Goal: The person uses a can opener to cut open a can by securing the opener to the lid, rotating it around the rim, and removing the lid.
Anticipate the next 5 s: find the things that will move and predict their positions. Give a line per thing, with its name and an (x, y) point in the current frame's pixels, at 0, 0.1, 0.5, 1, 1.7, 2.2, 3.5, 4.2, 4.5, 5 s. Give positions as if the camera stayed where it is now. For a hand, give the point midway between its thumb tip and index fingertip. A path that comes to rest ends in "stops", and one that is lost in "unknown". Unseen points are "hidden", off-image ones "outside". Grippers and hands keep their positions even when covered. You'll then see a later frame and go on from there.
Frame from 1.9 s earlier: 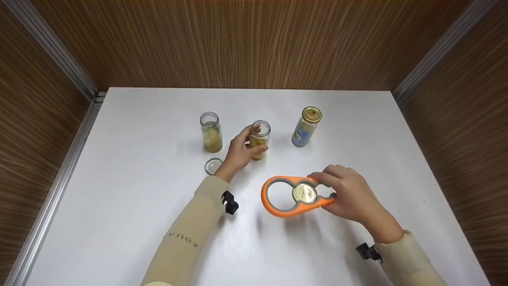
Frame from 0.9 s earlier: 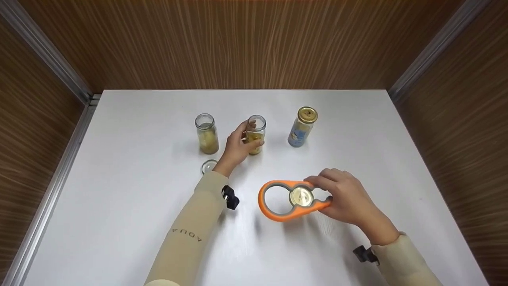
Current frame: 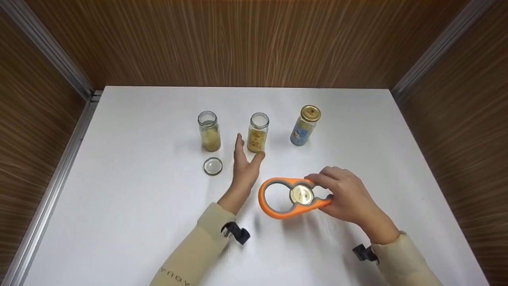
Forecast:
gold metal jar lid: (301, 195) (300, 196) (298, 197) (296, 200) (295, 202) (296, 201) (265, 185) (257, 172) (258, 170) (260, 168)
left hand: (256, 141) (258, 149) (281, 180) (295, 192) (300, 191) (304, 194) (275, 183) (264, 170) (266, 167) (267, 164)

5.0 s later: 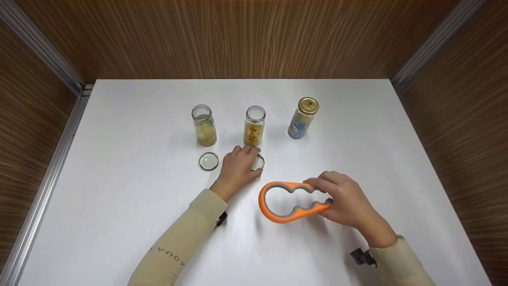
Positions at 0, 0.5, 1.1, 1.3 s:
orange and gray jar opener: (292, 201) (294, 200) (300, 197) (302, 196)
left hand: (264, 158) (265, 158) (302, 128) (308, 120)
right hand: (312, 193) (313, 191) (321, 189) (324, 189)

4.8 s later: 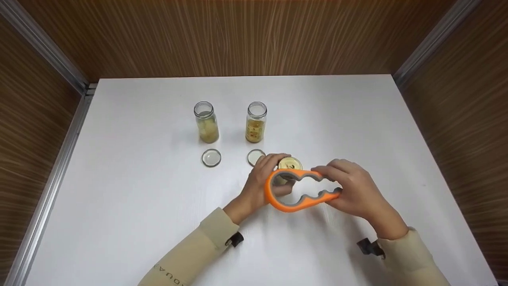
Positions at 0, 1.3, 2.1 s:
orange and gray jar opener: (299, 189) (280, 184) (278, 183)
glass jar with blue label: (286, 180) (283, 190) (281, 190)
gold metal jar lid: (290, 167) (289, 182) (288, 181)
left hand: (295, 167) (297, 172) (302, 182)
right hand: (320, 180) (307, 171) (304, 172)

